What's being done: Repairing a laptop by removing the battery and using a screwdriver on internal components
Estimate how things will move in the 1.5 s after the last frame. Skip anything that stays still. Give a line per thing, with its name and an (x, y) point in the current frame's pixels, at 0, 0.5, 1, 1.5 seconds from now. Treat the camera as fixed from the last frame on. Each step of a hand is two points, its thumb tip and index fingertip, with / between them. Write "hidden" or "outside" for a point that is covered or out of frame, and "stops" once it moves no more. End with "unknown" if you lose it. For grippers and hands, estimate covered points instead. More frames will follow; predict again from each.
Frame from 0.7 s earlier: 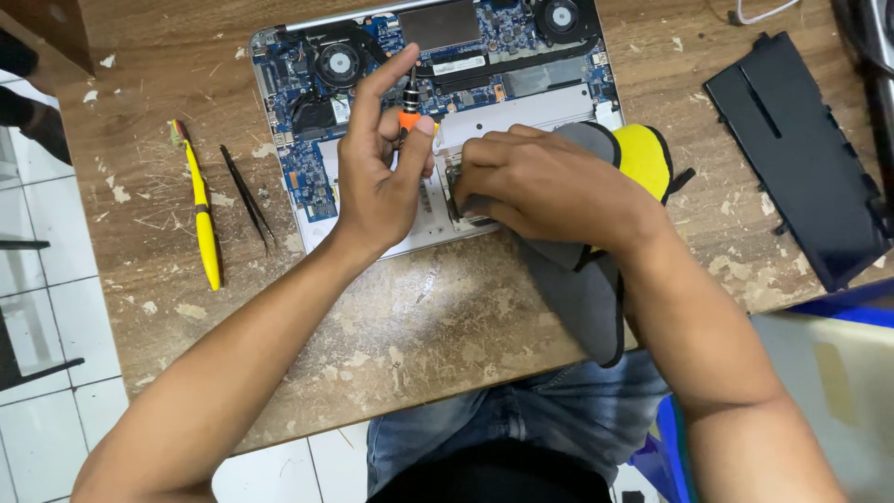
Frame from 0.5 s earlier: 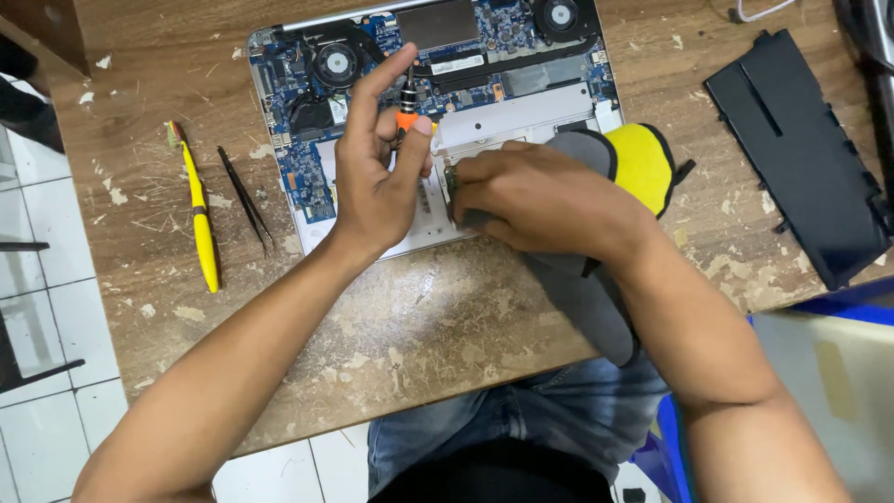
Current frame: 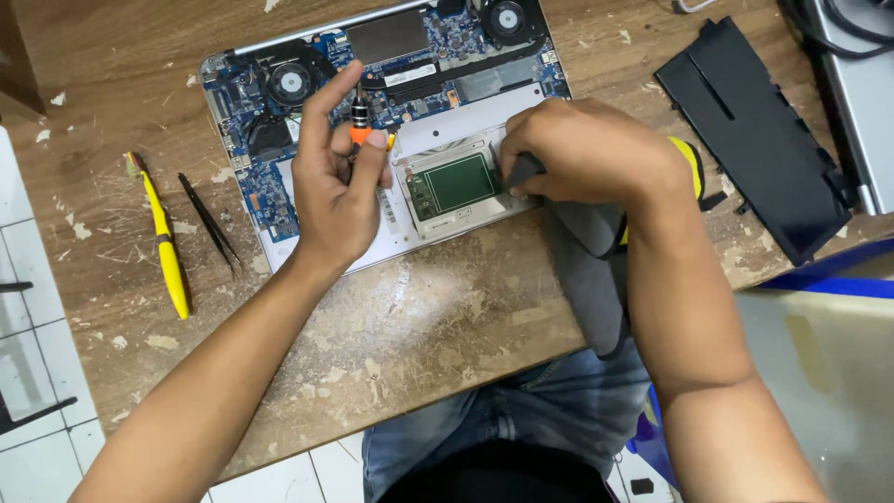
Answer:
gray and yellow cloth: (598, 231) (579, 239) (543, 240) (521, 230)
orange and black screwdriver: (360, 129) (365, 128) (353, 126) (337, 117)
left hand: (378, 132)/(351, 72) (382, 134)/(358, 72) (374, 128)/(347, 68) (355, 121)/(326, 63)
right hand: (527, 191)/(514, 186) (467, 231)/(452, 227) (436, 180)/(415, 171) (448, 153)/(434, 143)

